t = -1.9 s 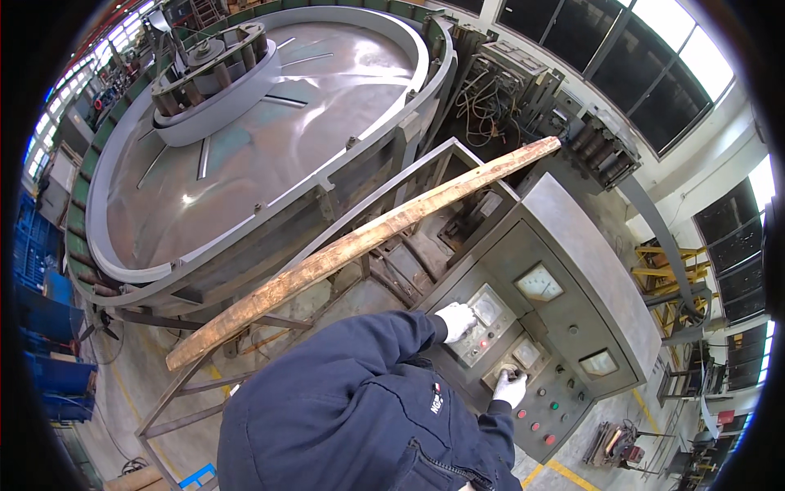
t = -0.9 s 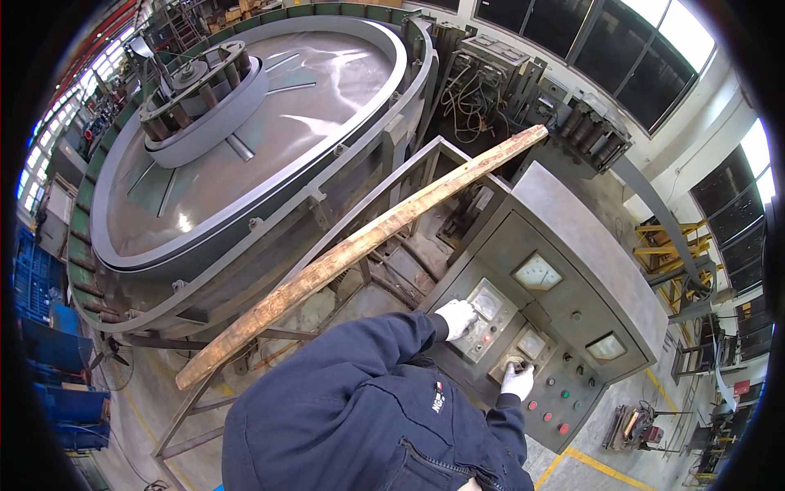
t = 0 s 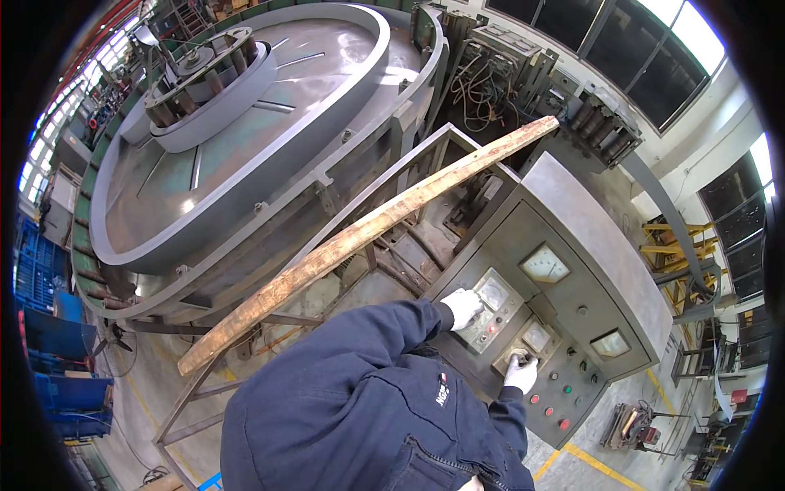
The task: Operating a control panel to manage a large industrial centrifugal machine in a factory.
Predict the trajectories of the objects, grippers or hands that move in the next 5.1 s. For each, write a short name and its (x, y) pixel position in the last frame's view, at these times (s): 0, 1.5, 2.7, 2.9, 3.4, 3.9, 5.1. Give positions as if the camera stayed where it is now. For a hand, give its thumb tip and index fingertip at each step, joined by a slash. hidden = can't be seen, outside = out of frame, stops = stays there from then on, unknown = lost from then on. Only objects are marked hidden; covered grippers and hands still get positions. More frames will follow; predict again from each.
left hand: (472, 320)/(475, 312) (471, 319)/(475, 311) (459, 316)/(466, 305) (452, 314)/(458, 303) (452, 321)/(456, 306) (447, 322)/(447, 306) (446, 325)/(447, 310)
right hand: (517, 357)/(529, 356) (516, 356)/(528, 356) (500, 368)/(510, 374) (496, 366)/(504, 374) stops

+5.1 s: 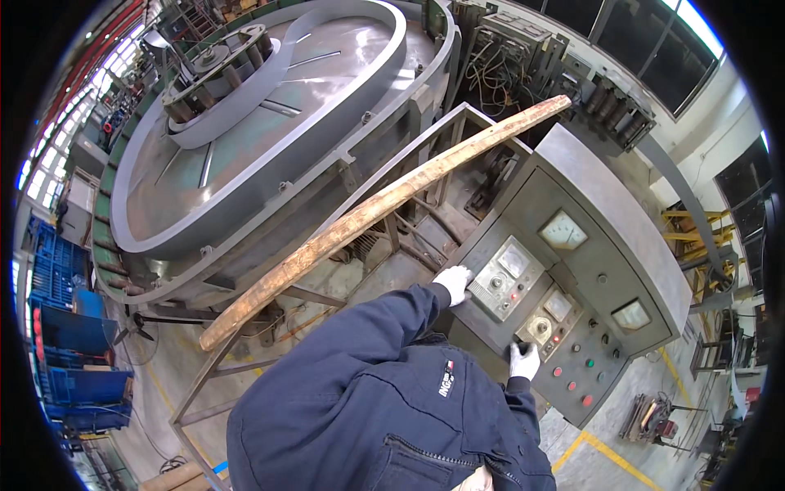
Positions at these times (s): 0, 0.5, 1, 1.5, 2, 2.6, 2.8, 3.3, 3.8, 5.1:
left hand: (468, 295)/(469, 281) (469, 295)/(473, 279) (470, 294)/(473, 278) (469, 294)/(472, 279) (470, 295)/(472, 278) (468, 294)/(471, 279) (469, 293)/(466, 282) (459, 289)/(460, 274) (454, 283)/(457, 269) (468, 292)/(470, 280)

